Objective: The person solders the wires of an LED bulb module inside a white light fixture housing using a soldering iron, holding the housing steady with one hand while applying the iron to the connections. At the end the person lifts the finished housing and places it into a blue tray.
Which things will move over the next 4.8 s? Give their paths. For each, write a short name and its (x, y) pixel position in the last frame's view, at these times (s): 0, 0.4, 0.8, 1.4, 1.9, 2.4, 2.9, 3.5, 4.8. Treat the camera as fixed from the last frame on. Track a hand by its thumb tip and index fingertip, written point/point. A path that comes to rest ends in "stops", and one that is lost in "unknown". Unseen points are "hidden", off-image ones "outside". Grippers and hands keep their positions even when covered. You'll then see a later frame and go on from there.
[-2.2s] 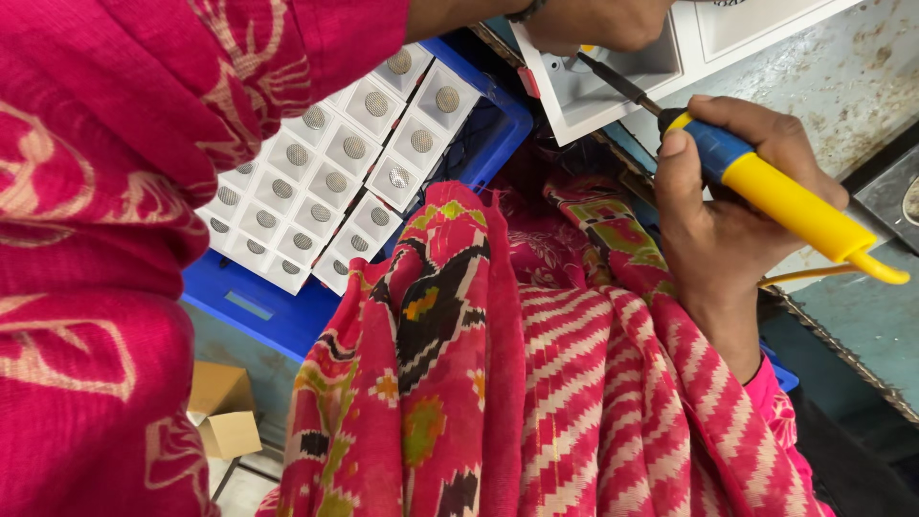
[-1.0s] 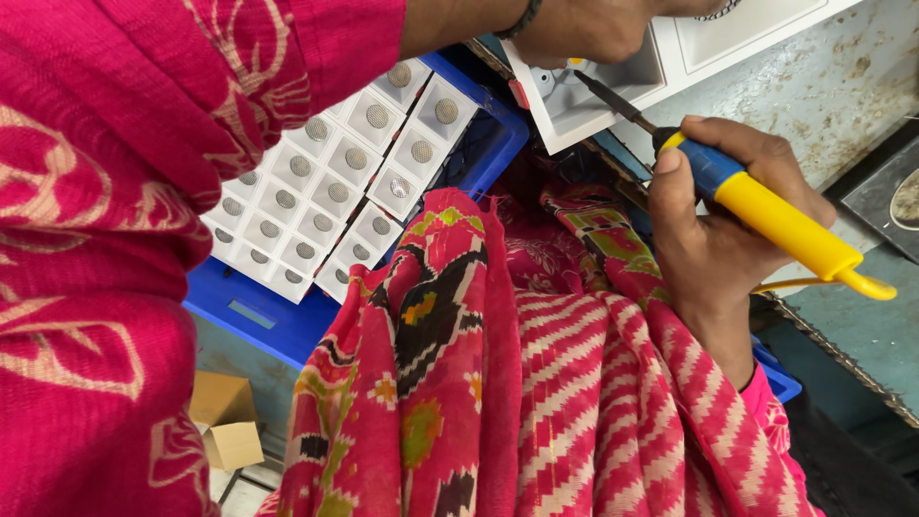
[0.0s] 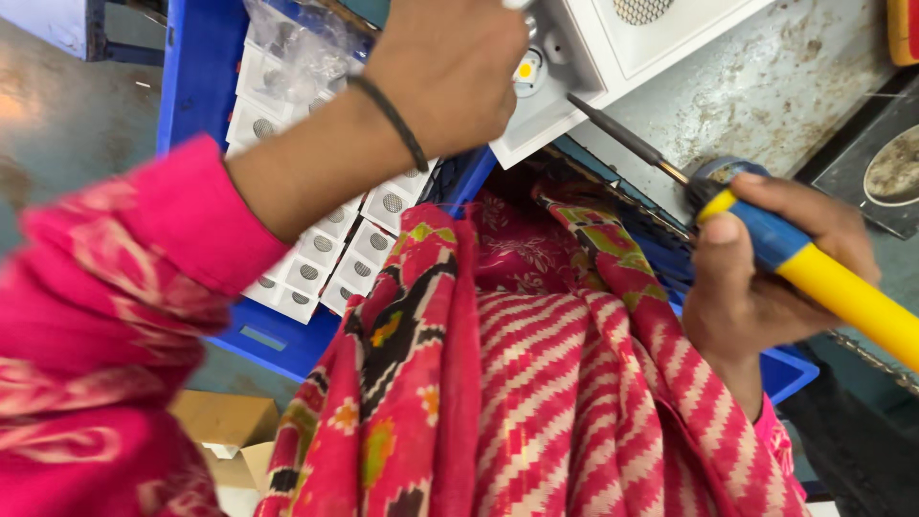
yellow and blue soldering iron: (797, 258) (741, 186) (769, 153) (784, 121) (776, 119) (769, 111) (772, 98) (793, 114) (771, 117)
white three-bay light fixture housing: (632, 29) (639, 25) outside outside outside outside outside outside outside
left hand: (502, 63)/(500, 53) (506, 78)/(485, 72) (535, 68)/(510, 62) (547, 47)/(516, 56) (545, 56)/(516, 62) (541, 56)/(511, 65) (543, 63)/(514, 68) stops
right hand: (724, 216)/(759, 201) (670, 151)/(692, 135) (694, 120)/(722, 93) (699, 90)/(725, 55) (695, 90)/(723, 51) (690, 83)/(718, 48) (698, 73)/(724, 46) (700, 82)/(734, 38) (687, 91)/(715, 48)

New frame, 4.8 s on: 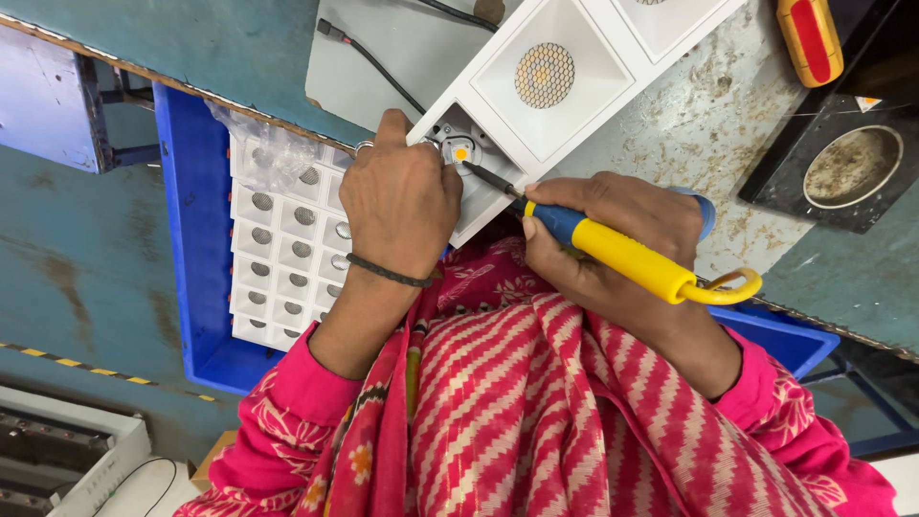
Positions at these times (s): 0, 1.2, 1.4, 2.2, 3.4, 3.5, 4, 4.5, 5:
yellow and blue soldering iron: (586, 234) (570, 230) (563, 239) (604, 247) (785, 481) (793, 485) (846, 481) (878, 469) (881, 449)
white three-bay light fixture housing: (547, 78) (548, 79) (548, 79) (542, 80) (519, 174) (517, 183) (504, 239) (424, 202) (472, 188)
right hand: (528, 215)/(535, 191) (518, 215)/(524, 190) (514, 221)/(520, 198) (543, 224)/(549, 201) (750, 506)/(825, 451) (762, 503)/(833, 452) (820, 508)/(880, 456) (850, 496)/(909, 447) (851, 466)/(909, 419)

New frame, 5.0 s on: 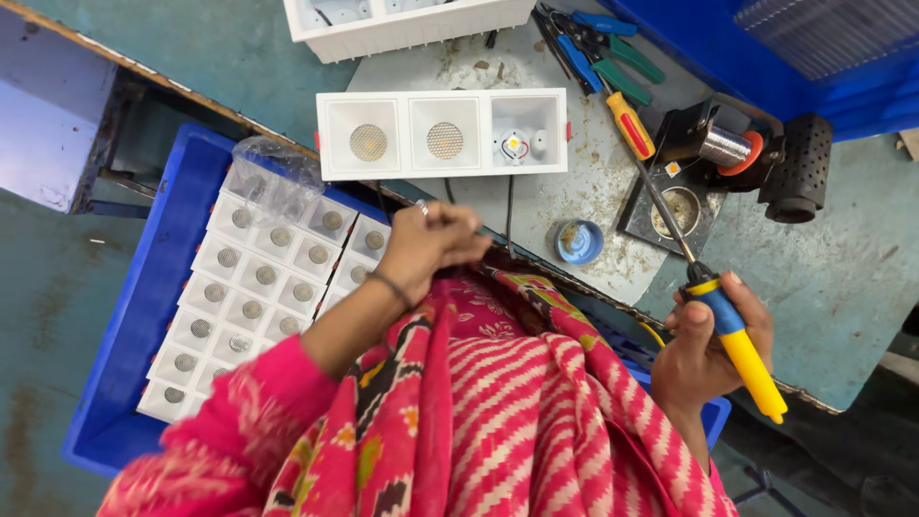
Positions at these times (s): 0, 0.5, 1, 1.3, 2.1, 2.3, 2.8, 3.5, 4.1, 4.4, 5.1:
yellow and blue soldering iron: (714, 302) (678, 229) (678, 222) (684, 227) (694, 232) (695, 233) (692, 230) (692, 232) (688, 230) (687, 228) (690, 260)
left hand: (471, 211)/(468, 212) (512, 196)/(497, 137) (488, 186)/(492, 125) (483, 186)/(490, 123) (477, 189)/(490, 124) (479, 188)/(497, 121) (489, 190)/(503, 119) (483, 185)/(506, 121) (494, 179)/(503, 124) (504, 124)/(500, 113) (484, 146)/(496, 140)
right hand: (697, 307)/(726, 286) (659, 233)/(690, 216) (661, 226)/(688, 214) (669, 226)/(695, 215) (678, 229)/(702, 220) (679, 229)/(703, 220) (677, 227)/(700, 219) (675, 229)/(700, 221) (672, 228)/(698, 220) (670, 227)/(695, 217) (671, 259)/(692, 246)

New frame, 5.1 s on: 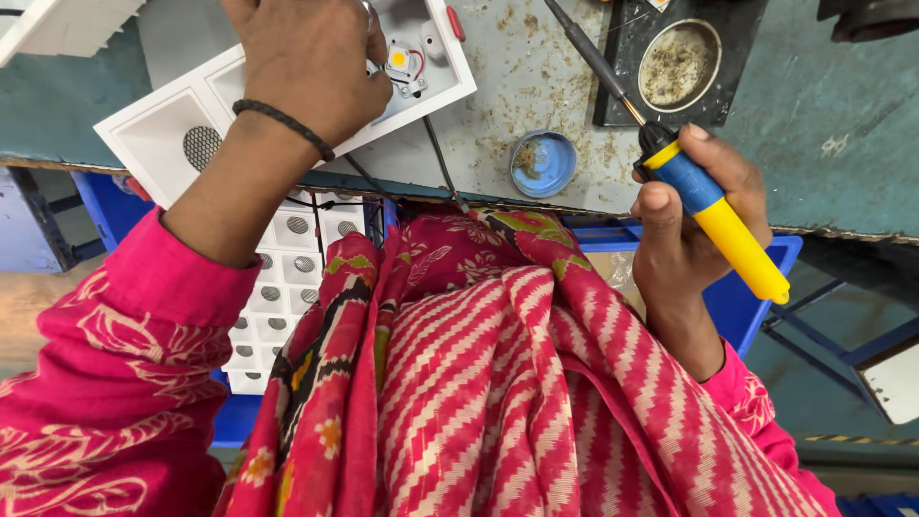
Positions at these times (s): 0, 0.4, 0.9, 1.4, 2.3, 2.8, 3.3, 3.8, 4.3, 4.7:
yellow and blue soldering iron: (686, 180) (688, 175) (676, 171) (594, 87) (539, 88) (598, 96) (603, 105) (593, 100) (590, 92) (598, 88)
white three-bay light fixture housing: (292, 101) (294, 99) (287, 95) (292, 98) (301, 94) (303, 92) (302, 101) (302, 99) stops
left hand: (359, 81)/(370, 65) (366, 78)/(374, 66) (365, 84)/(376, 66) (379, 66)/(383, 52) (395, 60)/(394, 50) (412, 100)/(381, 44) (402, 176)/(371, 60) (393, 159)/(369, 65) (405, 162)/(401, 53) (406, 164)/(397, 52)
right hand: (653, 194)/(693, 146) (653, 189)/(693, 141) (641, 184)/(680, 135) (524, 88)/(543, 59) (497, 96)/(494, 68) (541, 99)/(551, 74) (547, 110)/(555, 83) (542, 105)/(546, 78) (540, 97)/(549, 69) (545, 92)/(553, 64)

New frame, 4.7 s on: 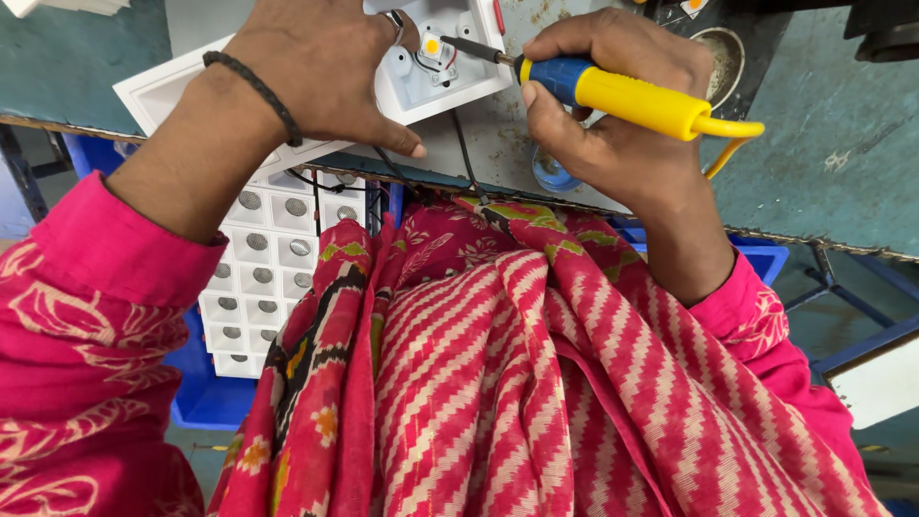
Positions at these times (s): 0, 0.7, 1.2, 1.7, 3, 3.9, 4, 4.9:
yellow and blue soldering iron: (587, 86) (580, 94) (582, 95) (576, 92) (583, 78) (620, 33) (623, 32) (630, 44)
white three-bay light fixture housing: (317, 79) (313, 83) (312, 84) (309, 81) (316, 66) (315, 38) stops
left hand: (406, 148)/(403, 40) (394, 150)/(401, 49) (396, 147)/(395, 49) (388, 142)/(393, 50) (393, 124)/(406, 40) (444, 108)/(395, 35) (437, 105)/(395, 23) (405, 93)/(393, 9)
right hand: (539, 87)/(548, 62) (541, 98)/(546, 76) (540, 98)/(544, 73) (536, 97)/(539, 75) (532, 80)/(542, 55) (560, 30)/outside (561, 30)/outside (568, 38)/(582, 5)

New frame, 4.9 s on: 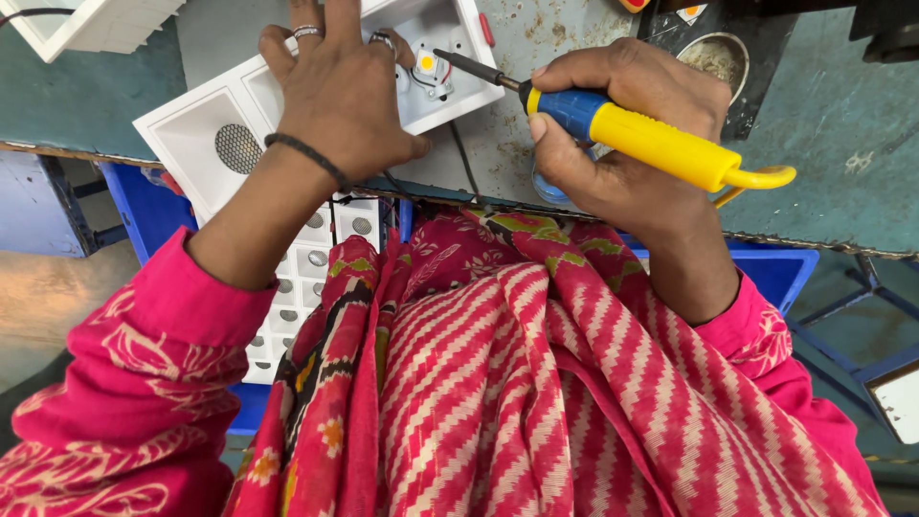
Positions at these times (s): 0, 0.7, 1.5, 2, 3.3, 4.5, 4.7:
yellow and blue soldering iron: (603, 124) (616, 125) (612, 146) (632, 161) (737, 180) (718, 191) (722, 191)
white three-bay light fixture housing: (323, 99) (328, 95) (350, 116) (362, 131) (367, 123) stops
left hand: (411, 142)/(398, 70) (411, 136)/(400, 58) (418, 182)/(422, 96) (451, 182)/(424, 105) (431, 128)/(427, 87) (417, 103)/(420, 84) (418, 102)/(422, 86)
right hand: (549, 118)/(559, 92) (565, 115)/(575, 93) (559, 133)/(572, 115) (569, 142)/(592, 117) (667, 165)/(700, 142) (650, 174)/(679, 152) (654, 173)/(686, 151)

